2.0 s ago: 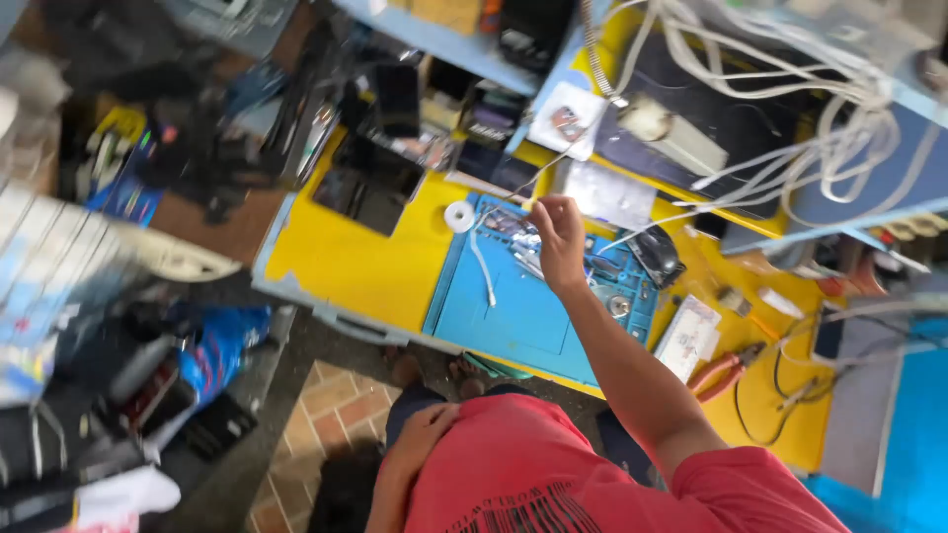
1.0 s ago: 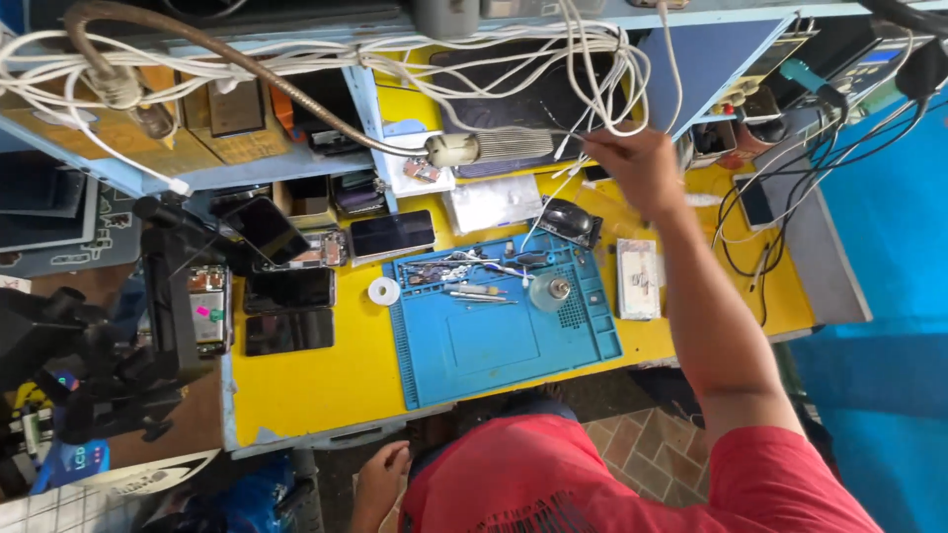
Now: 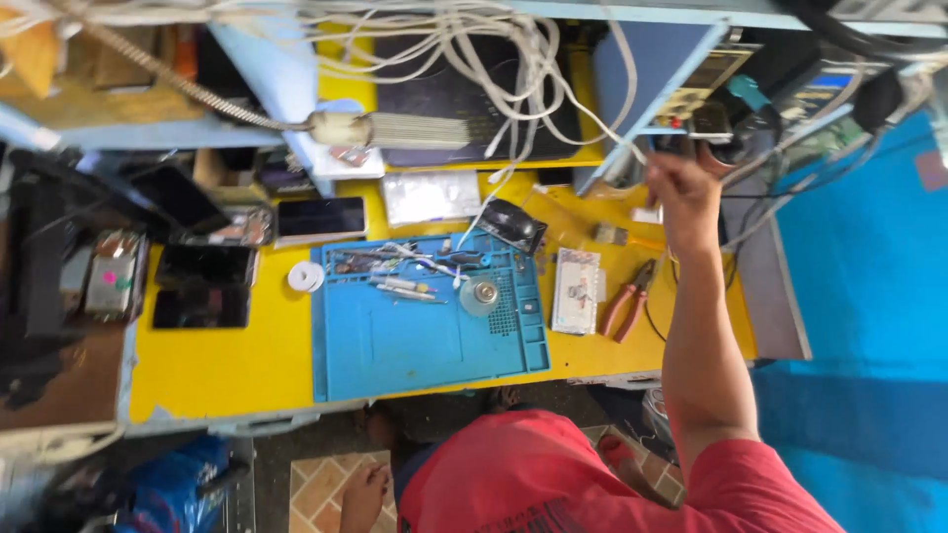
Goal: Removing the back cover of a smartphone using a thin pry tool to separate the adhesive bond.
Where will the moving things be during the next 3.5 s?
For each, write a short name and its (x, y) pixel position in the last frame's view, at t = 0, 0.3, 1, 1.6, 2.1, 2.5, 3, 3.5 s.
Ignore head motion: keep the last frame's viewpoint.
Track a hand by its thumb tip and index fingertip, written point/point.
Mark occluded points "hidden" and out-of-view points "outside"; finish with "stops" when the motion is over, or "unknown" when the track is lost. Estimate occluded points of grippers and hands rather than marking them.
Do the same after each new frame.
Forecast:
white charging cable: (610, 130) (675, 34) hidden hidden hidden hidden hidden hidden
left hand: (384, 469)/(389, 463) (404, 451)/(403, 449) (415, 429)/(411, 436) (439, 389)/(431, 390) (412, 388)/(401, 378) (420, 421)/(411, 402) (412, 405)/(404, 378) (387, 421)/(392, 406)
right hand: (654, 172)/(649, 159) (754, 24)/(743, 24) (478, 423)/(478, 426) (453, 410)/(451, 408) (440, 389)/(436, 378) (429, 394)/(425, 376) (429, 425)/(434, 427) (464, 311)/(483, 284)

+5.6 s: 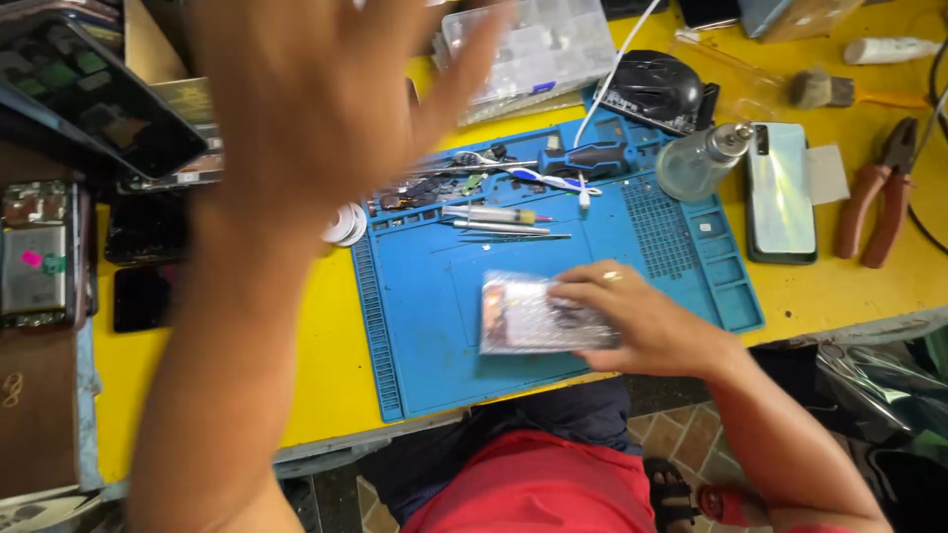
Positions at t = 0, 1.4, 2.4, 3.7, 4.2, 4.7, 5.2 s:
bubble-wrapped replacement screen: (548, 314) (528, 311) (528, 311) (319, 277) (300, 284) stops
pale blue smartphone: (781, 188) (781, 188) (778, 180) (583, 287) (477, 309) stops
white solder wire spool: (347, 224) (347, 224) (401, 183) stops
bunch of thin tools with syringe and tweezers: (501, 222) (470, 147) (493, 149) stops
left hand: (482, 87)/(469, 35) (459, 207)/(458, 212) (411, 200)/(405, 157) (324, 324)/(299, 270) (460, 232)/(458, 238) (464, 202)/(463, 217) (460, 182)/(448, 196)
right hand: (586, 353)/(555, 290) (501, 154)/(490, 130) (748, 211)/(819, 182) (634, 326)/(617, 285) (507, 333)/(489, 312) (546, 304)/(539, 290) (541, 291)/(536, 287)

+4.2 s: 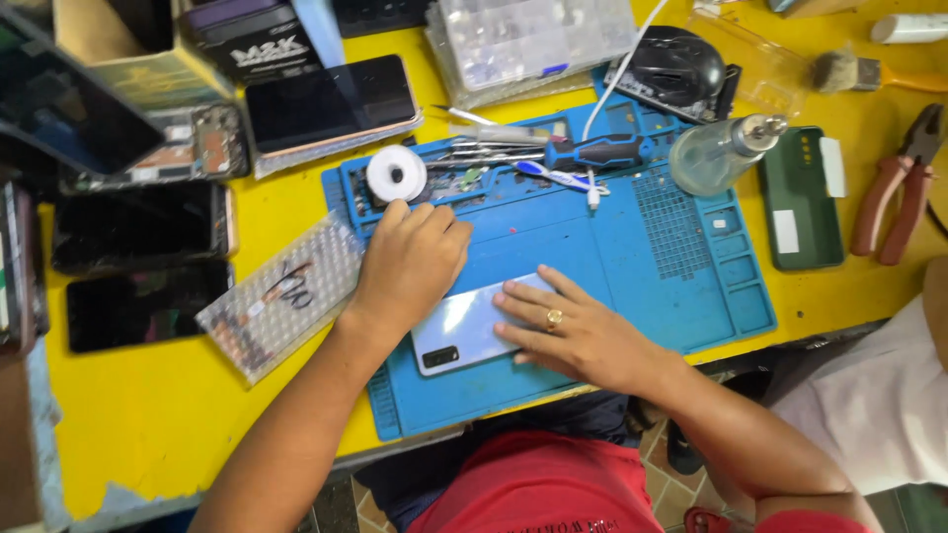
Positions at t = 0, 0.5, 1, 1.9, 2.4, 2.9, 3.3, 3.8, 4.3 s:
pale blue smartphone: (481, 324) (493, 316) (486, 317) (506, 284) (434, 245) (408, 245) (440, 247) (453, 195) (439, 210)
gooseneck lamp with ribbed head: hidden hidden hidden hidden outside outside (441, 73) (434, 54) (434, 54)
left hand: (461, 238)/(458, 244) (465, 204)/(464, 222) (461, 185)/(448, 201) (509, 334)/(504, 240) (387, 222)/(478, 200) (370, 216)/(410, 166) (416, 219)/(424, 169) (376, 219)/(438, 216) (428, 228)/(440, 210)
right hand: (515, 351)/(496, 330) (558, 321)/(550, 306) (552, 307)/(547, 302) (563, 159)/(557, 164) (573, 146)/(566, 141) unknown

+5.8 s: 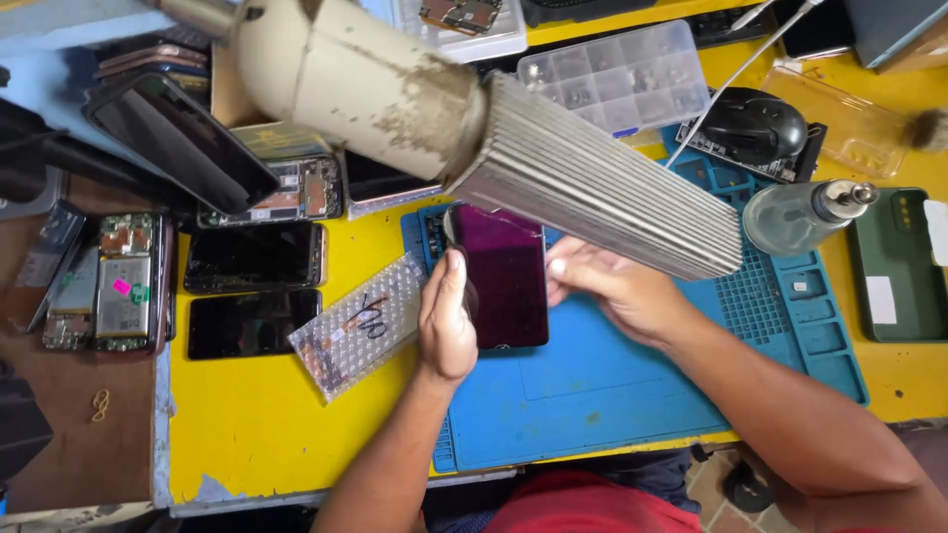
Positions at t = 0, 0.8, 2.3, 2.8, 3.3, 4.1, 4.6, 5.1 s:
pale blue smartphone: (501, 275) (488, 268) (510, 329) (511, 370) (517, 361) stops
thin translucent plastic pry card: (938, 232) (938, 232) hidden (715, 293) (570, 305) (555, 302) (505, 306) (505, 311)
left hand: (463, 251)/(492, 224) (446, 249)/(488, 230) (490, 311)/(553, 266) (574, 328)/(564, 298) (547, 297)/(550, 299) (524, 301)/(529, 289) (513, 288)/(508, 305) (508, 302)/(504, 317)
right hand: (549, 268)/(538, 261) outside (902, 231)/(878, 218) (740, 300)/(770, 274) (583, 304)/(581, 295) (612, 319)/(623, 311) outside unknown

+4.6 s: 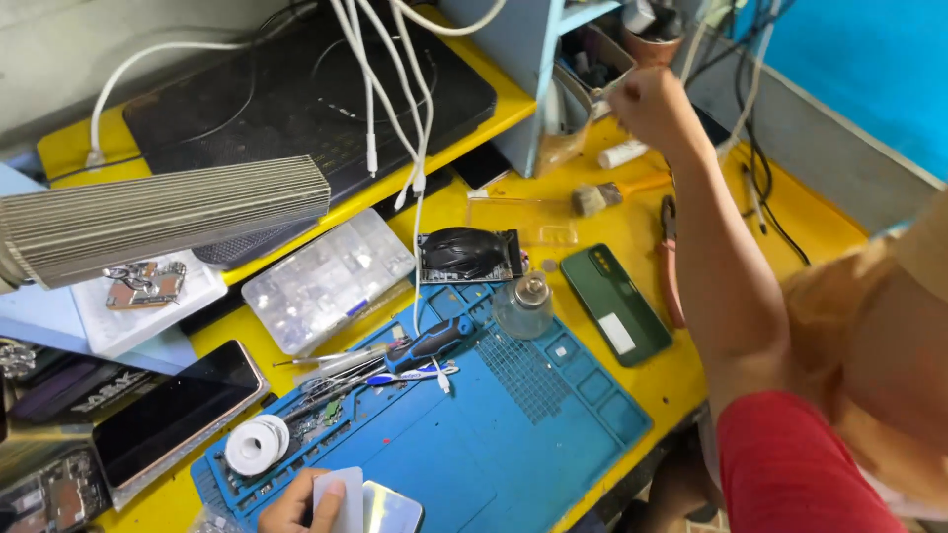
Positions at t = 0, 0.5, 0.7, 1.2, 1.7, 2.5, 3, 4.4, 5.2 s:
thin translucent plastic pry card: (338, 499) (342, 485) (340, 478) (323, 496) outside outside outside outside outside
small black-handled scissors: hidden hidden hidden hidden hidden (379, 417) (423, 473) (431, 471) (435, 472)
left hand: (339, 476)/(346, 491) (344, 488)/(350, 504) (341, 478)/(347, 494) (340, 485)/(333, 498) (316, 506)/(312, 490) (270, 524)/(279, 507) (270, 521)/(277, 506) outside/(278, 525) outside/(292, 524)

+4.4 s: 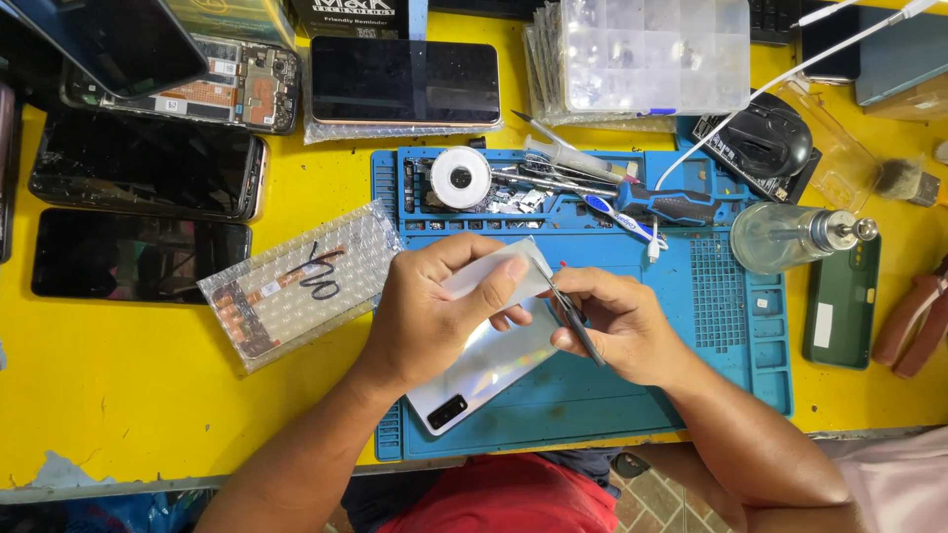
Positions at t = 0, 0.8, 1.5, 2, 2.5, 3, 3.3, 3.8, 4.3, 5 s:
pale blue smartphone: (481, 367) (481, 367) (481, 367) (481, 367) (490, 344) (502, 332) (484, 372) (486, 391) (502, 403) (514, 406)
thin translucent plastic pry card: (504, 274) (515, 286) (484, 255) (560, 265) (643, 243) (674, 249) (642, 365) (639, 393) (637, 400) (635, 401)
small black-handled scissors: (573, 315) (573, 318) (598, 226) (570, 231) stops
left hand: (521, 268)/(526, 274) (534, 277)/(540, 283) (497, 233)/(501, 209) (540, 266)/(534, 255) (548, 341)/(517, 278) (583, 356)/(556, 319) (537, 393)/(534, 364) (544, 398)/(540, 369) (572, 404)/(563, 375) (592, 427)/(570, 376)
right hand: (551, 332)/(546, 292) (553, 335)/(544, 288) (589, 245)/(616, 208) (563, 288)/(572, 242) (621, 234)/(641, 232) (635, 239)/(645, 233) (620, 367)/(613, 356) (657, 390)/(609, 366) (647, 393)/(609, 370) (616, 385)/(608, 369)

